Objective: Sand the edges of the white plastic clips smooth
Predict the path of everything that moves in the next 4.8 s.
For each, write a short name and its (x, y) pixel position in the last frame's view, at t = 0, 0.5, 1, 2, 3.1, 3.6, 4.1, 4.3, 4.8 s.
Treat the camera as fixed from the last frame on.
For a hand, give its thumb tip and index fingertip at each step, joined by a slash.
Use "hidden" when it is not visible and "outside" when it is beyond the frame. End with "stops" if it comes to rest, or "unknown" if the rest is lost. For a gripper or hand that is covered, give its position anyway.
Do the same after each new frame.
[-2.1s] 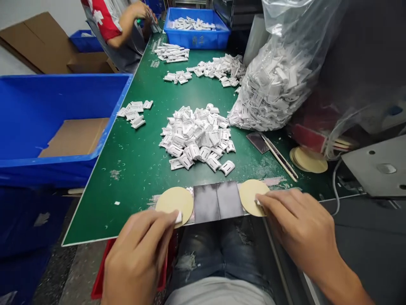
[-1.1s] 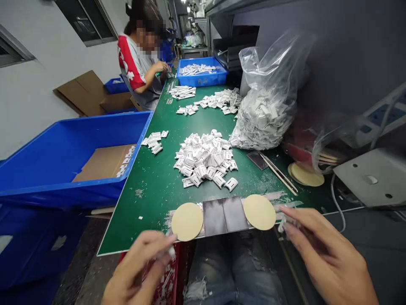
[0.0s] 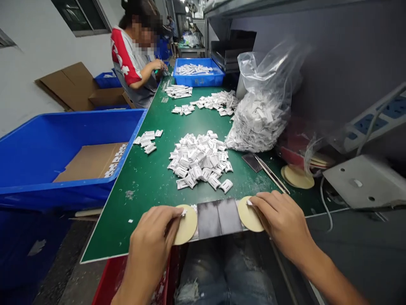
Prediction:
white plastic clip: (183, 213) (216, 234) (209, 228) hidden hidden (152, 246) (162, 243) (176, 233) (180, 226)
white plastic clip: (250, 202) (226, 231) (238, 224) (250, 230) hidden hidden (277, 239) (262, 224) (257, 222)
left hand: (176, 235)/(178, 235) (207, 222)/(215, 227) (198, 238)/(207, 241) unknown
right hand: (267, 222)/(257, 220) (232, 217)/(223, 217) (248, 228)/(234, 224) (262, 238)/(251, 230) unknown

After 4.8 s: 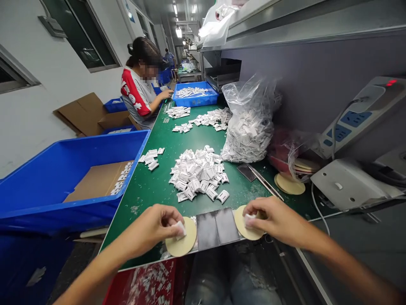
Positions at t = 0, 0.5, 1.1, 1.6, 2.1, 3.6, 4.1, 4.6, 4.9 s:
white plastic clip: (179, 228) (172, 212) (204, 220) (194, 193) hidden hidden hidden hidden hidden
white plastic clip: (249, 220) (255, 192) hidden hidden hidden hidden hidden hidden hidden
white plastic clip: hidden hidden hidden hidden hidden (154, 174) (146, 186) (178, 231) (179, 233)
white plastic clip: hidden hidden hidden hidden hidden hidden (271, 240) (251, 218) (251, 218)
left hand: (182, 217)/(180, 218) (178, 223)/(176, 223) (203, 229)/(204, 229) (199, 198)/(196, 195) (168, 151)/(165, 148) (155, 174)/(153, 169) (150, 186)/(152, 177) (174, 237)/(178, 233) (175, 236)/(179, 232)
right hand: (249, 200)/(246, 201) (253, 206)/(251, 206) (229, 220)/(225, 224) (213, 198)/(209, 196) (212, 198)/(207, 186) unknown

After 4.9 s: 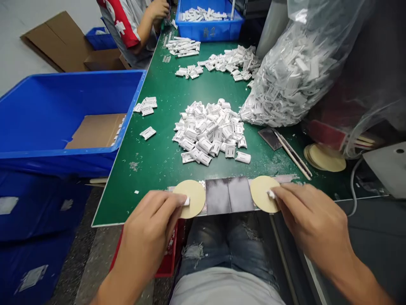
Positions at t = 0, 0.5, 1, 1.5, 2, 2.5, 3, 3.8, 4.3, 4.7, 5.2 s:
white plastic clip: (186, 201) (188, 187) (186, 202) (179, 259) (183, 197) (188, 193) (188, 215) (191, 201) (190, 196) (226, 203) (224, 234)
white plastic clip: (271, 194) (266, 180) (265, 198) (272, 236) (266, 195) (263, 192) (267, 211) (265, 199) (267, 189) (238, 203) (243, 239)
left hand: (181, 204)/(187, 200) (181, 206)/(182, 201) (183, 205)/(183, 201) (171, 241)/(178, 236) (179, 201)/(182, 198) (181, 201)/(186, 196) (181, 211)/(189, 203) (184, 206)/(187, 202) (182, 211)/(186, 209) (218, 196)/(225, 201) (214, 225)/(219, 232)
right hand: (278, 195)/(271, 189) (277, 193)/(272, 192) (273, 196)/(267, 195) (286, 223)/(273, 218) (274, 197)/(268, 193) (273, 196)/(269, 192) (275, 197)/(268, 194) (278, 194)/(270, 194) (283, 200)/(273, 198) (250, 192)/(241, 195) (260, 227)/(245, 223)

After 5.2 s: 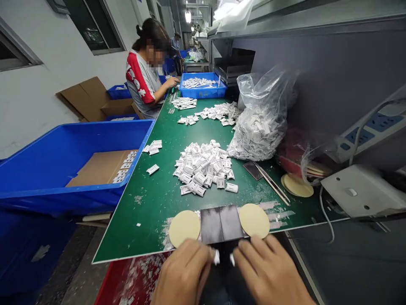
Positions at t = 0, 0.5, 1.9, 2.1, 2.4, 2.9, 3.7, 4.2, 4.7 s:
white plastic clip: (216, 257) (214, 221) hidden hidden hidden hidden (180, 216) (208, 213) (211, 228)
white plastic clip: (232, 258) (229, 219) (255, 221) (256, 223) (265, 221) (279, 214) (255, 211) (226, 203) hidden
left hand: (208, 248)/(212, 255) (209, 223)/(213, 221) unknown
right hand: (245, 245)/(234, 244) (237, 219)/(228, 217) (269, 228)/(257, 222) (264, 226)/(257, 215) (271, 227)/(268, 223) (276, 217)/(267, 212) (256, 199)/(252, 203) (226, 210)/(223, 211) (232, 242)/(228, 252)

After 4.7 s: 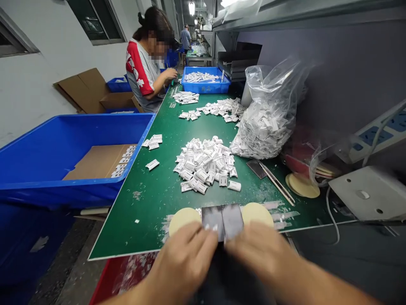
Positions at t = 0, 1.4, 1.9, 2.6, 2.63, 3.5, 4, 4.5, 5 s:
white plastic clip: (152, 164) (211, 192) (266, 214) (251, 211) (249, 208) (247, 205) (251, 219) (259, 213) (247, 220)
white plastic clip: hidden hidden (159, 150) (186, 216) (187, 212) (191, 210) (188, 224) (175, 215) (185, 223)
left hand: (211, 241)/(213, 252) (190, 176)/(193, 161) (162, 153)/(164, 154) (182, 228)/(183, 223) (182, 229)/(182, 224) (181, 228)/(188, 222) (182, 229)/(189, 222) (168, 222)/(167, 213) (177, 231)/(183, 222)
right hand: (236, 245)/(231, 255) (204, 185)/(197, 190) (265, 211)/(259, 206) (261, 219)/(255, 217) (260, 218)/(255, 217) (261, 220)/(256, 217) (258, 217)/(254, 216) (268, 220)/(266, 213) (261, 226)/(251, 219)

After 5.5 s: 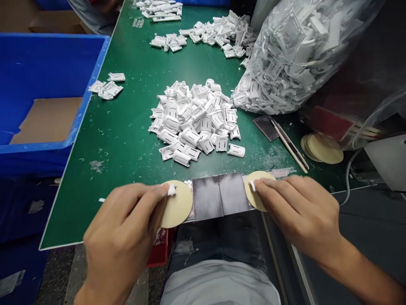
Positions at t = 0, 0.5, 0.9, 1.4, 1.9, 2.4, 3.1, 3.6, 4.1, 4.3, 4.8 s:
white plastic clip: (252, 186) (259, 204) (257, 185) (261, 191) (224, 180) (223, 186) (231, 200) (229, 219) (261, 199) (260, 191) (309, 211)
white plastic clip: (171, 190) (171, 213) (171, 192) (169, 196) (215, 179) (212, 184) (214, 203) (212, 213) (167, 213) (172, 204) (100, 244)
left hand: (160, 206)/(167, 198) (161, 213)/(170, 203) (159, 213)/(165, 204) (160, 221)/(165, 213) (204, 199)/(208, 205) (199, 205)/(203, 214) (199, 207)/(208, 211) (206, 204)/(215, 206) (158, 215)/(163, 208) (158, 221)/(164, 218) (70, 256)/(120, 216)
right hand: (264, 196)/(259, 195) (269, 196)/(263, 194) (272, 195)/(266, 195) (280, 209)/(269, 207) (239, 200)/(230, 202) (243, 205)/(233, 208) (244, 201)/(233, 201) (243, 201)/(227, 196) (273, 190)/(263, 186) (275, 202)/(264, 201) (330, 226)/(302, 199)

